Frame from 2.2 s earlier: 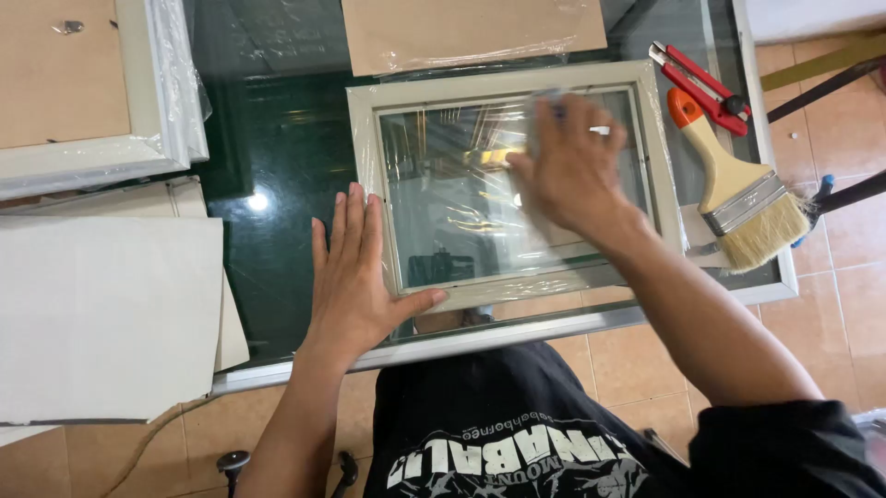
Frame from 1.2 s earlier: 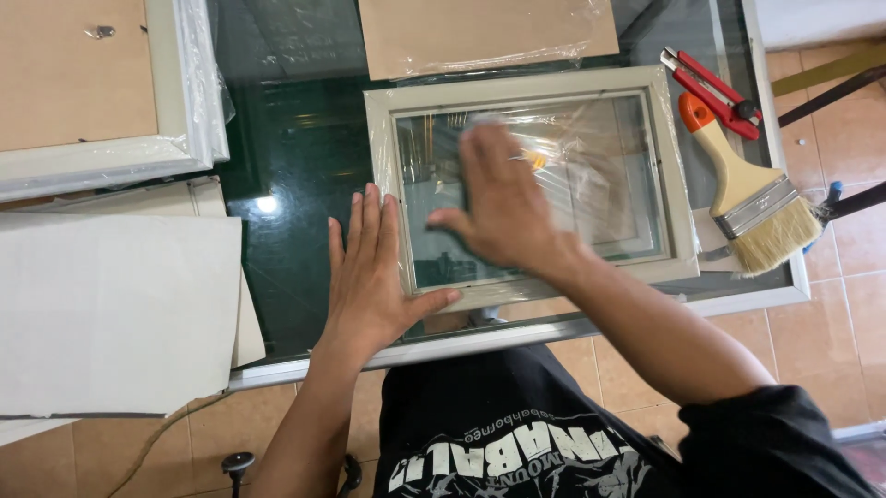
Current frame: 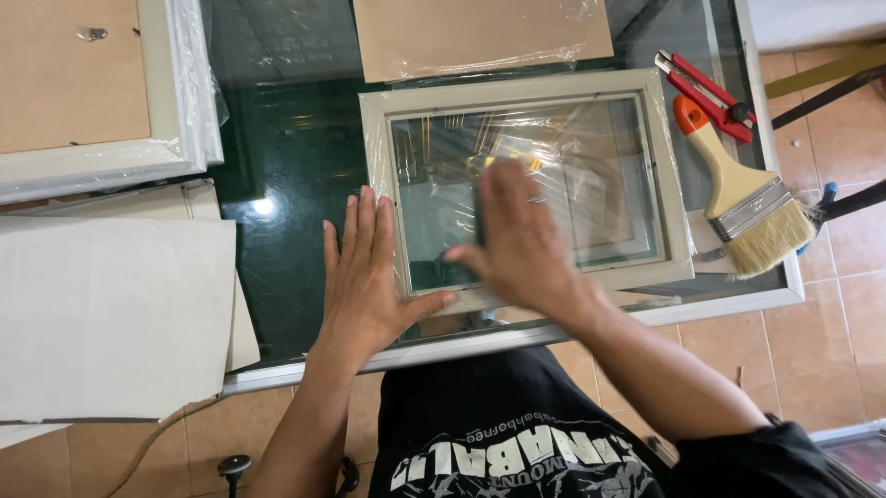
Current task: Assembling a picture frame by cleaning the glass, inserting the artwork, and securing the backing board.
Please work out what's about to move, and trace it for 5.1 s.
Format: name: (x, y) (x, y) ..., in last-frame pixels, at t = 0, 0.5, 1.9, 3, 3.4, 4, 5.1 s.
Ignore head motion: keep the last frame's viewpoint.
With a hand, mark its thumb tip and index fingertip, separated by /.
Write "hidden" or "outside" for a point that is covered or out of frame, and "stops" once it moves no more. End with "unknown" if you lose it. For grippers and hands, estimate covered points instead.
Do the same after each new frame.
blue-grey cloth: (498, 173) (592, 159) (607, 140) (597, 187) (639, 156) (581, 181) (597, 130)
right hand: (445, 254)/(491, 172) (527, 217)/(583, 155) (619, 166)/(625, 114) (615, 218)/(643, 120) (669, 168)/(650, 159) (571, 184)/(623, 138) (591, 161)/(590, 129)

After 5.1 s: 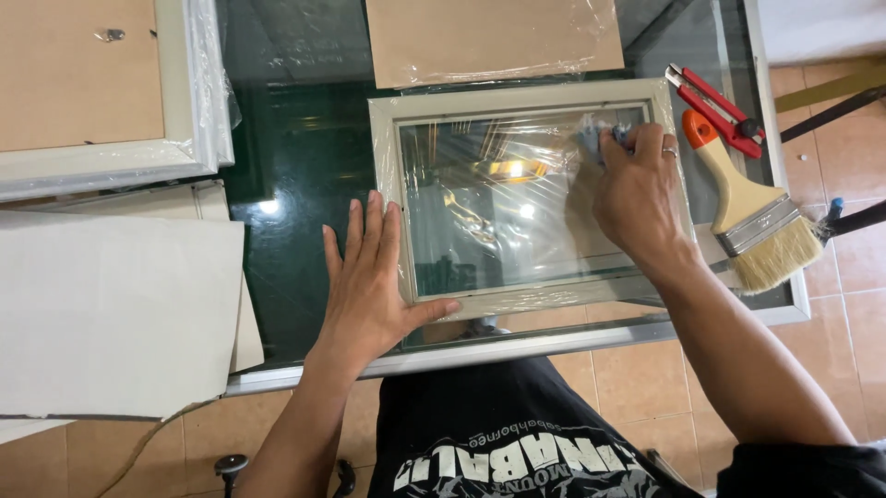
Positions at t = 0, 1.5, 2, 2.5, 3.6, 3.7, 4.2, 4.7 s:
blue-grey cloth: (604, 140) (630, 119) (452, 149) (443, 159) (411, 144) (415, 197) (620, 254) (458, 208)
right hand: (597, 170)/(597, 138) (630, 142)/(627, 121) (465, 195)/(452, 159) (450, 208)/(438, 168) (433, 168)/(402, 143) (448, 232)/(405, 210) (646, 275)/(610, 276) (471, 249)/(445, 215)

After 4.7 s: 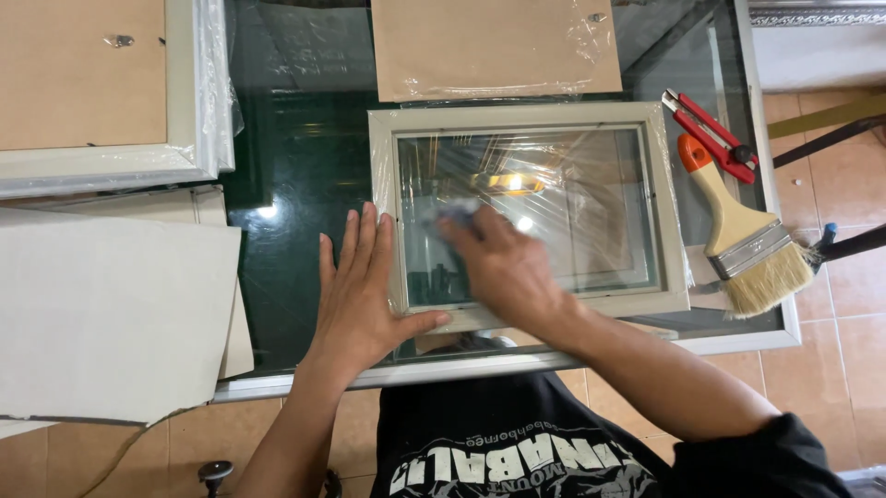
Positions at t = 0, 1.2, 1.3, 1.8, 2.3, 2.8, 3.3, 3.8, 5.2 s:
blue-grey cloth: (457, 219) (412, 165) (446, 145) (615, 193) (424, 222) (512, 146) (450, 283) (424, 191) (418, 147)
right hand: (469, 260)/(444, 226) (410, 208)/(407, 176) (453, 190)/(445, 157) (622, 222)/(620, 193) (452, 264)/(437, 234) (517, 188)/(509, 138) (493, 300)/(442, 289) (431, 237)/(423, 198) (433, 194)/(427, 147)

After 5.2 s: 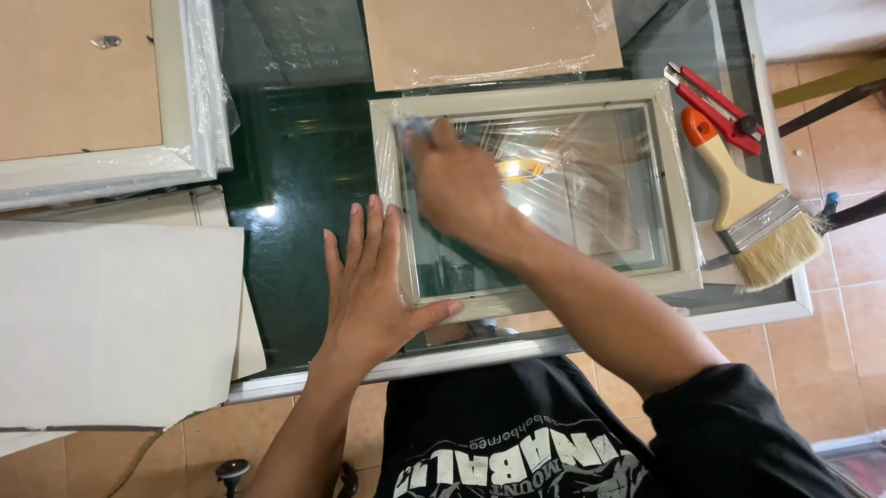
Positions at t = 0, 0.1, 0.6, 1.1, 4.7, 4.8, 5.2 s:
blue-grey cloth: (415, 133) (497, 121) (463, 121) (568, 205) (720, 24) stops
artwork print with white back: (111, 325) (111, 325) (111, 325) (111, 325) hidden (68, 145) (607, 267)
right hand: (432, 180)/(424, 132) (512, 158)/(500, 115) (472, 164)/(456, 114) (570, 235)/(556, 205) (585, 200)/(603, 145) (553, 228)/(553, 156) (688, 156)/(633, 79)

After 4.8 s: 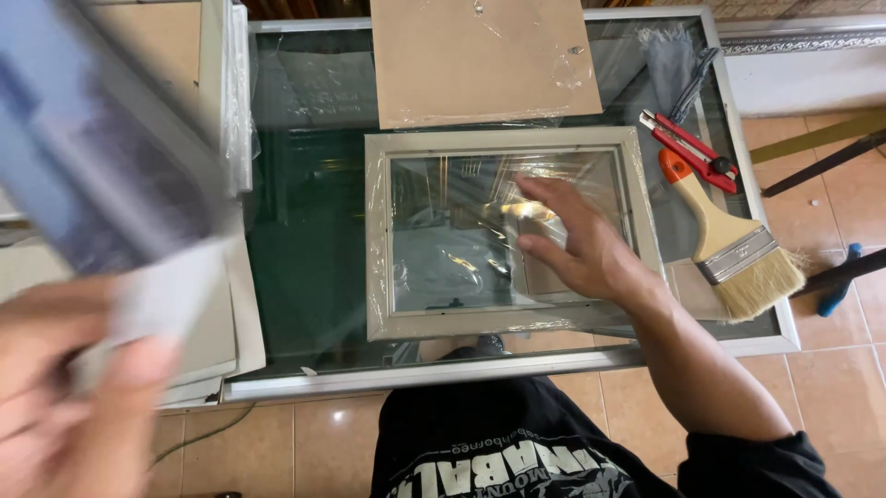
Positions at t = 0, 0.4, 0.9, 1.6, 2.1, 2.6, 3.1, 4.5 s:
artwork print with white back: (111, 159) (570, 273) (469, 203) (496, 216) (500, 207) (496, 218) (497, 228) (505, 232)
clear plastic film: (497, 97) (497, 97) (497, 97) (497, 97) (497, 97) (497, 97) (497, 97) (462, 102)
left hand: (251, 309)/(243, 298) (459, 232)/(498, 224) (317, 152)/(336, 156) (368, 198)/(353, 190) (391, 199)/(359, 162) (474, 255)/(451, 182) (494, 259)/(457, 183) (471, 223)/(414, 143)
right hand: (526, 242)/(525, 177) (636, 175)/(592, 110) (593, 182)/(568, 160) (648, 173)/(656, 165) (614, 205)/(630, 208) (554, 215)/(555, 177) (529, 231)/(533, 172) (523, 138)/(529, 127)

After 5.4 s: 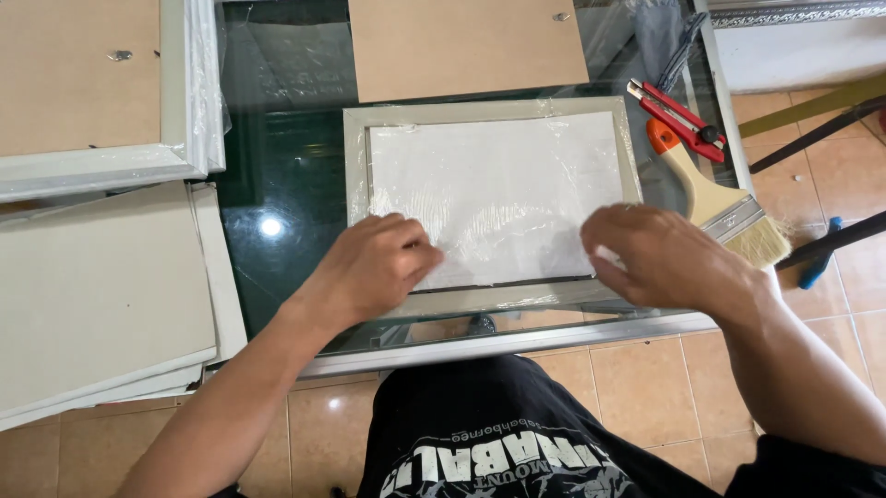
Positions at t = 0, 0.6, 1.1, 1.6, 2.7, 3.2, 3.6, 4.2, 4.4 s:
brown backing board: (468, 41) (468, 41) (468, 41) (467, 39) (452, 106) (517, 309) (623, 274) (710, 262) (747, 258)
clear plastic film: (498, 214) (487, 203) (478, 191) (478, 191) (478, 191) (478, 191) (478, 191) (482, 173) (488, 196)
left hand: (435, 258)/(437, 256) (486, 193)/(420, 114) (534, 315)/(501, 208) (523, 325)/(509, 267) (518, 318)/(504, 264) (508, 343)/(516, 299) (511, 311)/(502, 246) (529, 227)/(514, 227) (561, 259)/(568, 243)
right hand: (591, 257)/(589, 247) (496, 172)/(526, 111) (534, 166)/(567, 94) outside outside (459, 196)/(504, 225) (626, 171)/(651, 204) (765, 170)/(742, 206) (787, 163)/(745, 190)

